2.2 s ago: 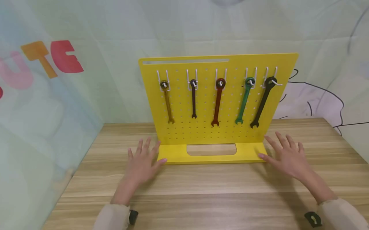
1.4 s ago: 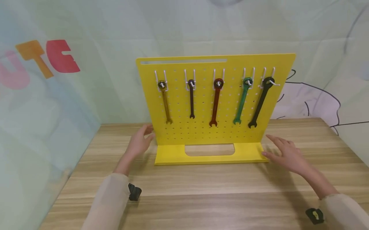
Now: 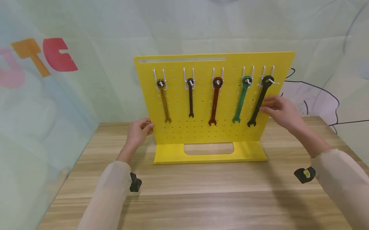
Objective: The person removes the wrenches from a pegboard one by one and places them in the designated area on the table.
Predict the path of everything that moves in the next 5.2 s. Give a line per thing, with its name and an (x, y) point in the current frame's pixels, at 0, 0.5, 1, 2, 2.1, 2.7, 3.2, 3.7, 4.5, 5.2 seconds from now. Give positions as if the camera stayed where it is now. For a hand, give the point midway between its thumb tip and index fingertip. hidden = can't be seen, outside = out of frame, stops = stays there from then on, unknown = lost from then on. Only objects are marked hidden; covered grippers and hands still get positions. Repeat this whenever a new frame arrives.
large black wrench: (260, 102) (260, 101) (260, 102) (266, 106) (267, 107) (271, 112) (263, 128) (245, 144) (217, 165) (200, 176)
right hand: (254, 104) (252, 102) (252, 102) (258, 103) (258, 103) (261, 109) (252, 123) (236, 139) (209, 152) (192, 162)

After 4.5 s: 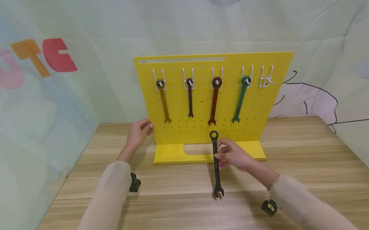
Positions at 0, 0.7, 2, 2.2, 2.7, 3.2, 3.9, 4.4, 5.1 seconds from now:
large black wrench: (216, 164) (199, 175) (181, 195) (180, 196) stops
right hand: (209, 152) (191, 162) (174, 181) (174, 182) (173, 183) (174, 184) (175, 180) (183, 170) (208, 137)

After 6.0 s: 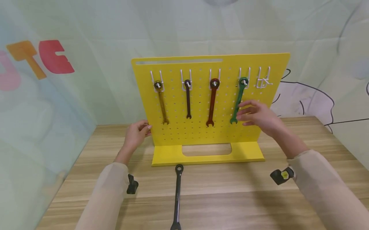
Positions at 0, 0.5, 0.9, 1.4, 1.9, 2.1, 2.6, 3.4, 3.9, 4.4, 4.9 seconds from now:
green wrench: (239, 100) (239, 100) (238, 101) (240, 104) (241, 106) (241, 107) (242, 107) (244, 108) (245, 110) (246, 113) (244, 117)
right hand: (230, 111) (233, 104) (232, 103) (232, 102) (233, 102) (234, 103) (234, 103) (235, 104) (237, 106) (238, 109) (236, 113)

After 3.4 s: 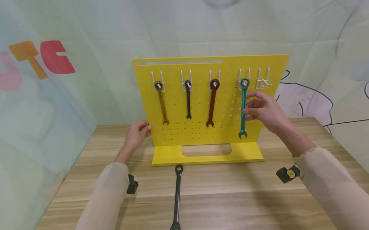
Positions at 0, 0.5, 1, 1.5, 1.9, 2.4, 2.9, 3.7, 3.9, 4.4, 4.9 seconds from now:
green wrench: (244, 109) (245, 111) (246, 114) (244, 118) (240, 127) (228, 143) (214, 166) (200, 189) (200, 192) (198, 194) (196, 195)
right hand: (235, 105) (237, 106) (238, 109) (236, 114) (231, 122) (220, 138) (207, 158) (193, 179) (192, 182) stops

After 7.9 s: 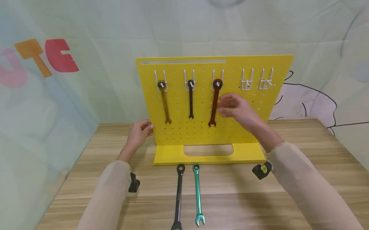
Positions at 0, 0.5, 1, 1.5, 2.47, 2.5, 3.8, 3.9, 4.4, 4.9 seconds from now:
red wrench: (215, 103) (215, 104) (217, 107) (216, 109) (218, 109) (218, 109) (223, 133) (223, 139) (221, 165) (216, 186)
right hand: (212, 105) (210, 105) (210, 106) (209, 105) (210, 105) (210, 105) (215, 129) (215, 134) (213, 158) (208, 175)

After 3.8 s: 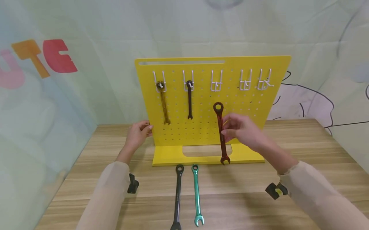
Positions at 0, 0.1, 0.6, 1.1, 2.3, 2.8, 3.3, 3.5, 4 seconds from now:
red wrench: (221, 133) (222, 139) (220, 165) (215, 186) (215, 195) stops
right hand: (214, 129) (214, 134) (212, 159) (207, 175) (207, 182) (209, 174) (208, 159) (206, 152) (198, 138)

